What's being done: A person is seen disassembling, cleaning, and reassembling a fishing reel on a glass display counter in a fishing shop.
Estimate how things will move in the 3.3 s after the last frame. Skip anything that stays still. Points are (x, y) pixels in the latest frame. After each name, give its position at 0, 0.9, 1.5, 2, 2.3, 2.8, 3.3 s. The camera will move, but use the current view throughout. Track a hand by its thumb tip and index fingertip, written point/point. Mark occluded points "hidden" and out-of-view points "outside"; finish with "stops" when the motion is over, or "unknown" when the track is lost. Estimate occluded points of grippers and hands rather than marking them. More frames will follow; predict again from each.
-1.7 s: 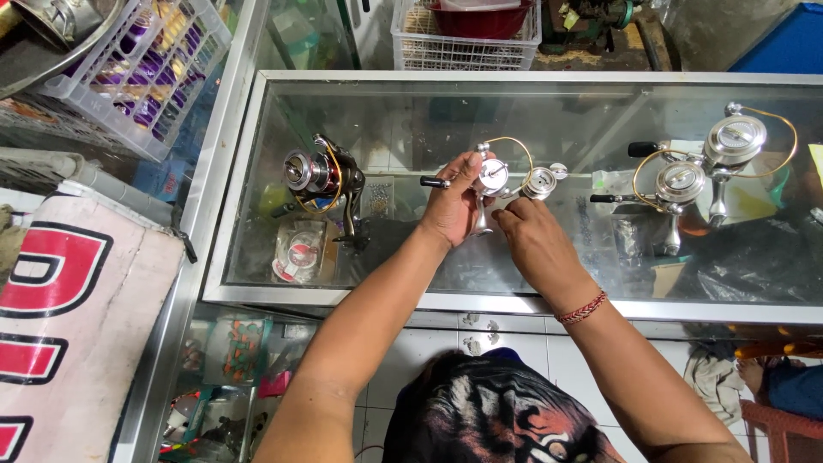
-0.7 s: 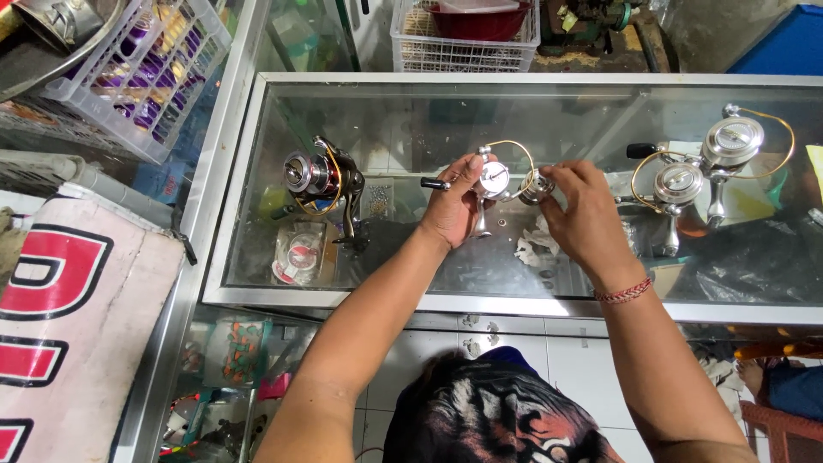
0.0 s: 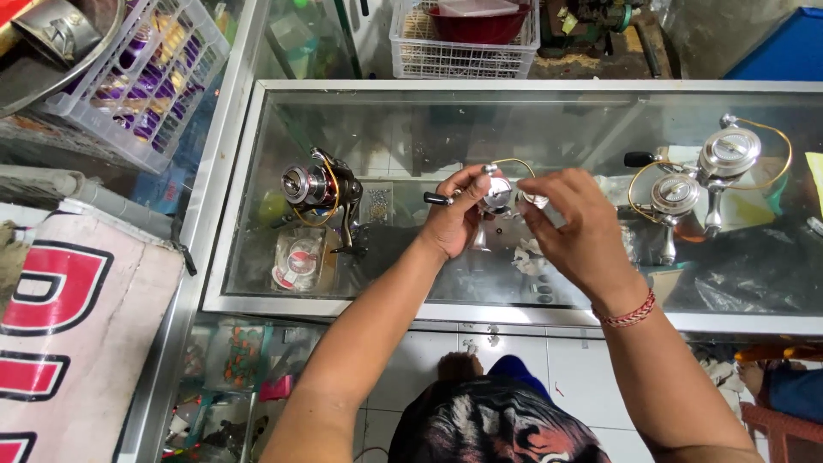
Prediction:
small silver spinning reel with gold bail: (492, 197) (545, 215) (527, 201) (543, 181) (542, 187) (551, 183) (546, 188)
silver and gold reel spool: (531, 198) (538, 188) (542, 180) hidden hidden hidden hidden
left hand: (489, 175)/(494, 166) (551, 227)/(543, 184) (449, 200)/(452, 195) (491, 229)/(482, 238) (458, 180)/(450, 182) (474, 241)/(460, 252) (487, 242)/(473, 250)
right hand: (519, 206)/(516, 189) (521, 279)/(541, 302) (521, 260)/(553, 290) (530, 239)/(562, 271) (528, 252)/(567, 281) (539, 244)/(574, 277) (533, 249)/(562, 282)

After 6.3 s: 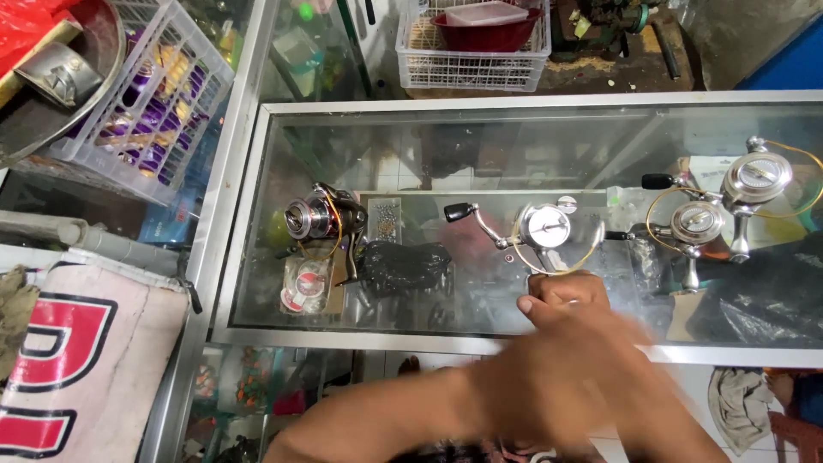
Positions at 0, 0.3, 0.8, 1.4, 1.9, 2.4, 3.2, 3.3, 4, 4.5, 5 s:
small silver spinning reel with gold bail: (547, 229) (549, 230) (545, 243) (556, 239) (557, 261) (566, 250) (561, 232) (554, 235) (566, 228) (566, 224) (557, 233)
right hand: (523, 304)/(579, 317) (525, 304)/(584, 325) (518, 319)/(578, 337) (521, 313)/(578, 336) (525, 334)/(582, 353) (532, 317)/(589, 345) (526, 303)/(582, 323) (520, 309)/(575, 328) (536, 306)/(597, 323) (535, 303)/(593, 320) (529, 311)/(586, 329)

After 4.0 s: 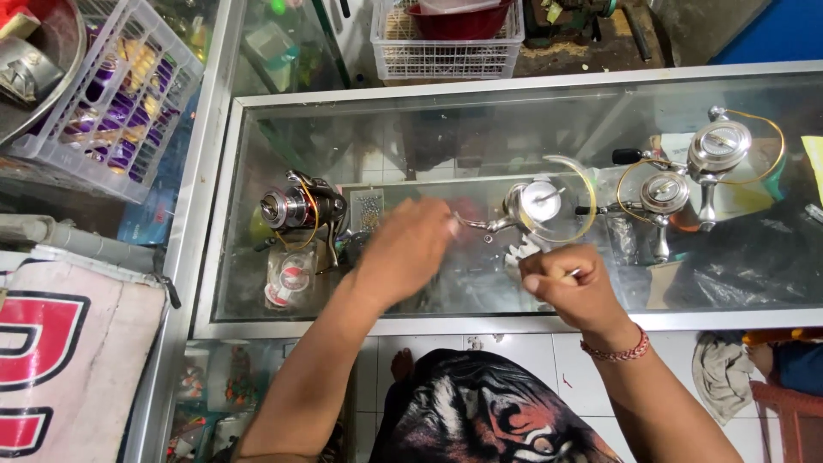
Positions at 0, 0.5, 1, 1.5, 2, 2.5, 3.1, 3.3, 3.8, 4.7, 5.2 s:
small silver spinning reel with gold bail: (538, 203) (537, 199) (529, 209) (535, 220) (543, 208) (530, 208) (549, 215) (547, 224) (557, 218) (577, 219) (595, 222)
left hand: (457, 234)/(449, 233) (471, 272)/(465, 279) (473, 251)/(479, 241) (460, 218)/(460, 219) (465, 248)/(463, 249) (475, 269)/(477, 268) (469, 280)/(469, 271) (474, 257)/(477, 242) (513, 265)/(509, 258) (477, 271)/(479, 266) (497, 269)/(491, 256)
right hand: (512, 281)/(571, 295) (511, 279)/(567, 291) (506, 287)/(560, 301) (507, 300)/(565, 312) (511, 288)/(570, 304) (509, 283)/(562, 298) (527, 288)/(584, 303) (531, 298)/(589, 310) (537, 290)/(597, 299) (549, 297)/(610, 312) (570, 308)/(632, 320)

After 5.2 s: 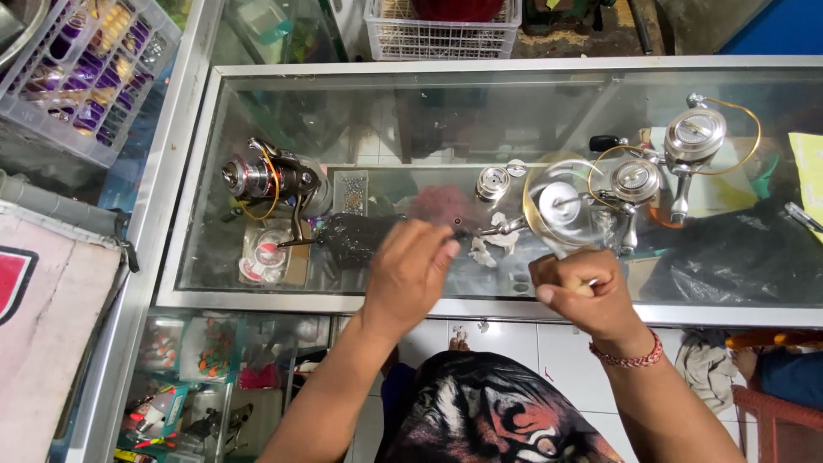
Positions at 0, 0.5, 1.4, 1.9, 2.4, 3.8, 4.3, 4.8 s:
small silver spinning reel with gold bail: (558, 206) (518, 230) (424, 221) (426, 223) (446, 223) stops
crumpled white tissue: (494, 240) (494, 240) (517, 254) (548, 232) stops
left hand: (457, 249)/(454, 237) (490, 276)/(475, 208) (445, 240)/(433, 208) (442, 244)/(431, 209) (454, 244)/(456, 209) stops
right hand: (526, 293)/(588, 308) (499, 304)/(558, 315) (507, 247)/(506, 242) (466, 232)/(467, 233) (487, 237)/(489, 232) (498, 216)/(493, 211) (479, 230)/(474, 230) (494, 221)/(490, 219)

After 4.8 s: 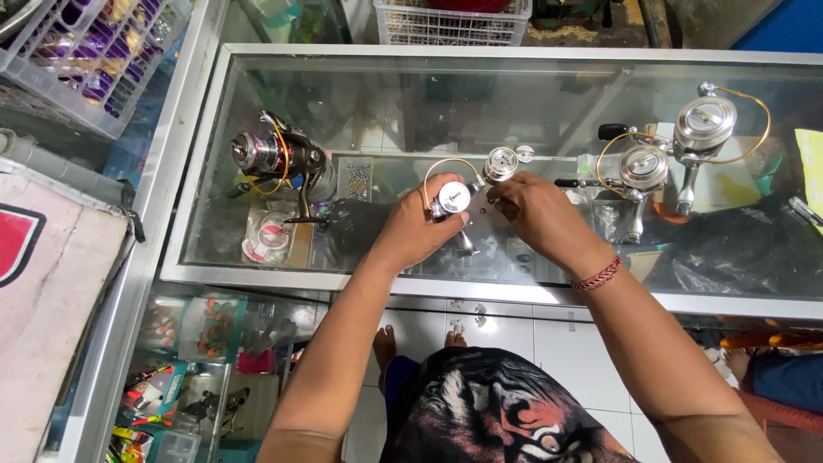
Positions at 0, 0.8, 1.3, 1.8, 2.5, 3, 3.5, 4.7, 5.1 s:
tiny metal washer: (495, 201) hidden hidden (481, 187) (454, 193) (454, 193) hidden hidden hidden
tiny metal washer: (484, 210) (484, 210) (484, 210) (484, 210) (484, 210) (484, 210) (484, 210) (482, 185) (450, 191)
right hand: (500, 204)/(495, 202) (501, 212)/(500, 207) (502, 217)/(503, 210) (486, 197)/(483, 182) (458, 200)/(458, 186) (458, 198)/(457, 187) (501, 197)/(498, 186) (491, 192)/(487, 185) (462, 194)/(455, 189)

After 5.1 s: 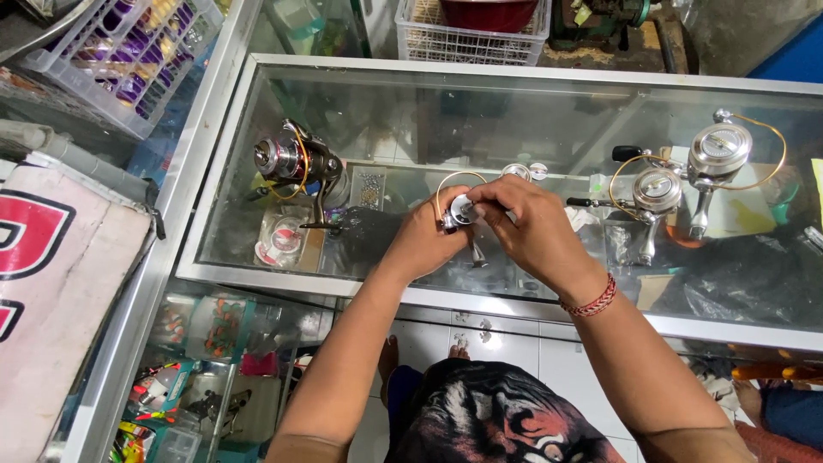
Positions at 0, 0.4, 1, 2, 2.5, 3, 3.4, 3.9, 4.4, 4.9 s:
small silver spinning reel with gold bail: (460, 212) (458, 210) (464, 211) (466, 213) (465, 240) (510, 246) (514, 243) (491, 242) (483, 242) (474, 241)
silver and gold reel spool: (516, 174) (516, 174) (514, 181) (532, 170) (525, 193) (526, 193) (516, 199) (496, 195) (492, 197) (485, 213)
left hand: (473, 237)/(473, 199) (476, 238)/(473, 201) (473, 232)/(471, 198) (476, 235)/(476, 200) (475, 263)/(477, 243) (520, 262)/(515, 273) (522, 249)/(526, 268) (505, 248)/(508, 259) (493, 244)/(518, 254) (485, 265)/(492, 232)
right hand: (476, 207)/(470, 202) (473, 210)/(466, 205) (523, 186)/(515, 165) (514, 178)/(530, 148) (554, 176)/(527, 162) (545, 167)/(511, 166) (529, 167)/(495, 170) (505, 160)/(479, 158) (500, 164)/(478, 167) (481, 239)/(466, 196)

